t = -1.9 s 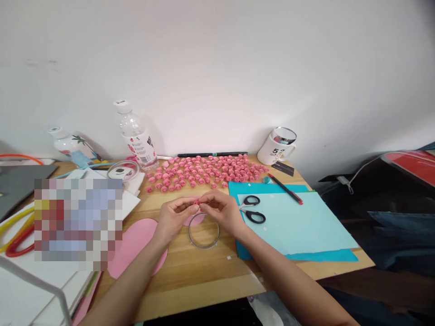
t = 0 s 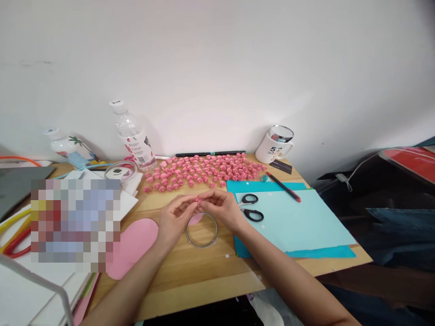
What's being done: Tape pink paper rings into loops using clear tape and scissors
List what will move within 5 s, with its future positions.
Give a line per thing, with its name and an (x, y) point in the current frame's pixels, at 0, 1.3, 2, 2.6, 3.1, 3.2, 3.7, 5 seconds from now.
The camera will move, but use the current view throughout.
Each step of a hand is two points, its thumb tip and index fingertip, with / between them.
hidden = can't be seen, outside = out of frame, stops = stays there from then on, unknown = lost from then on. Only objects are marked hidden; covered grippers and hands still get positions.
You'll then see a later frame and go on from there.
black-handled scissors: (246, 206) (246, 206) (246, 206) (244, 207) (249, 197) (247, 195) (215, 216) (205, 203)
pink paper rose: (198, 200) (197, 201) (195, 200) (188, 198) (185, 197) (186, 197) stops
left hand: (199, 203)/(199, 199) (198, 203)/(199, 201) (194, 201)/(195, 199) (188, 199)/(188, 194) (185, 197)/(186, 192) (186, 198)/(187, 193) (186, 199)/(187, 199) (186, 202)/(186, 200)
right hand: (200, 205)/(199, 200) (201, 205)/(198, 205) (202, 205)/(199, 199) (266, 209)/(247, 200) (256, 204)/(247, 186) (250, 207)/(245, 185) (216, 219)/(210, 209) (208, 203)/(200, 197)

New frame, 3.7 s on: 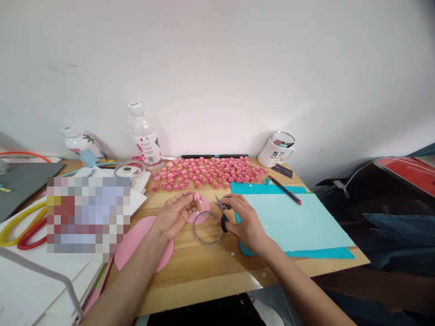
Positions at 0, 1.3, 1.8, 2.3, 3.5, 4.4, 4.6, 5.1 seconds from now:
black-handled scissors: (224, 213) (213, 200) (214, 201) (214, 203) (227, 197) stops
pink paper rose: (196, 197) (194, 198) (195, 199) (195, 200) (189, 189) hidden hidden hidden
left hand: (195, 197)/(196, 196) (194, 200)/(194, 198) (194, 200)/(195, 198) (194, 200)/(197, 198) (188, 188)/(193, 191) (197, 183)/(197, 188) (192, 186)/(193, 190) (191, 188)/(192, 189)
right hand: (223, 216)/(218, 207) (215, 201)/(208, 195) (218, 201)/(207, 196) (219, 202)/(207, 199) (220, 198)/(221, 188) (222, 197)/(220, 187) stops

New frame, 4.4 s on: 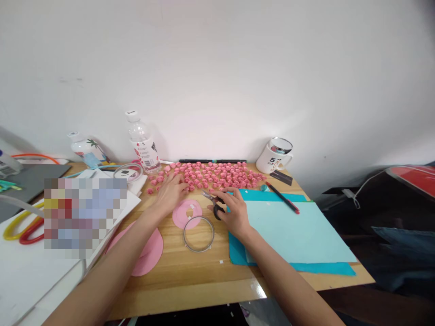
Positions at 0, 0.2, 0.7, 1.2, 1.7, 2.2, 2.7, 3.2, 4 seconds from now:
black-handled scissors: (216, 203) (216, 202) (215, 202) (215, 203) (215, 203) (223, 195) (223, 195) (216, 201) (216, 204)
left hand: (190, 188)/(191, 193) (185, 191)/(187, 195) (185, 192)/(186, 194) (188, 192)/(189, 193) (187, 191)/(187, 192) (190, 190)/(194, 186) (192, 188)/(195, 189) (201, 190)/(198, 187) (205, 194)/(203, 192)
right hand: (214, 204)/(211, 193) (216, 203)/(211, 194) (217, 203)/(212, 195) (216, 204)/(212, 194) (215, 205)/(211, 195) (221, 196)/(221, 188) (220, 196)/(220, 187) (212, 205)/(212, 189) (214, 208)/(209, 195)

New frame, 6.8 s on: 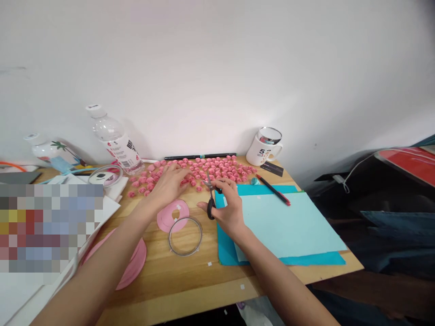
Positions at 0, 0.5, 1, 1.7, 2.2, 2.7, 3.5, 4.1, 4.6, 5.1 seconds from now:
black-handled scissors: (211, 196) (203, 203) (204, 203) (203, 204) (217, 196) (218, 193) (218, 193) (220, 193) (208, 198) (205, 202)
pink paper rose: hidden (189, 189) (189, 192) (188, 192) (187, 179) hidden hidden hidden hidden hidden
left hand: (190, 183)/(195, 177) (188, 189)/(190, 183) (189, 190)/(191, 186) (188, 191)/(189, 189) (190, 183)/(191, 181) (190, 186)/(189, 188) unknown
right hand: (203, 200)/(209, 185) (198, 208)/(199, 192) (198, 206)/(197, 193) (202, 206)/(198, 197) (208, 196)/(217, 185) (210, 195)/(217, 185) (211, 194)/(217, 184) (212, 192)/(219, 183) (204, 200)/(206, 190) (201, 203)/(200, 193)

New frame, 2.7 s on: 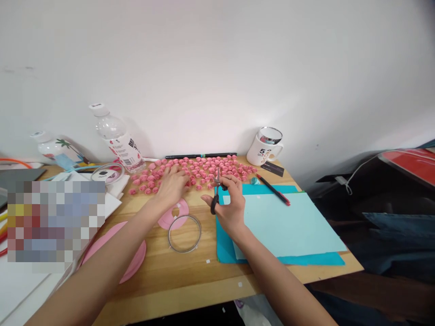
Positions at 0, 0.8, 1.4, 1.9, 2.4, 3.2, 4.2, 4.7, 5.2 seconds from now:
black-handled scissors: (217, 191) (217, 191) (219, 191) (207, 196) (204, 199) (208, 199) (221, 191) stops
right hand: (209, 193)/(216, 183) (210, 192)/(216, 182) (211, 190)/(218, 181) (203, 198)/(205, 188) (200, 201)/(199, 190) (200, 201)/(203, 192) (211, 190)/(220, 183) stops

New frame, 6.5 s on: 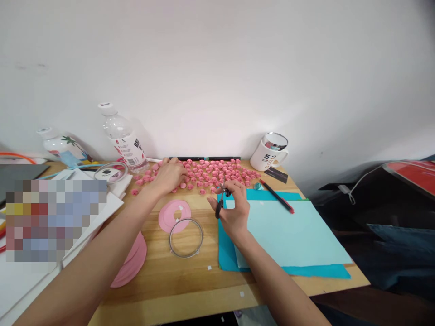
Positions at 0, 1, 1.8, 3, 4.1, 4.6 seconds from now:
black-handled scissors: (222, 197) (212, 199) (196, 212) (246, 219) stops
metal ring: (186, 237) (186, 237) (186, 237) (194, 239) (216, 226) (211, 235)
small pink paper ring: (175, 216) (175, 216) (175, 216) (175, 216) (184, 215) (185, 215)
right hand: (213, 194)/(220, 189) (207, 200)/(211, 189) (197, 214)/(193, 202) (213, 229)/(199, 226) (212, 207)/(204, 209) (198, 211)/(199, 209)

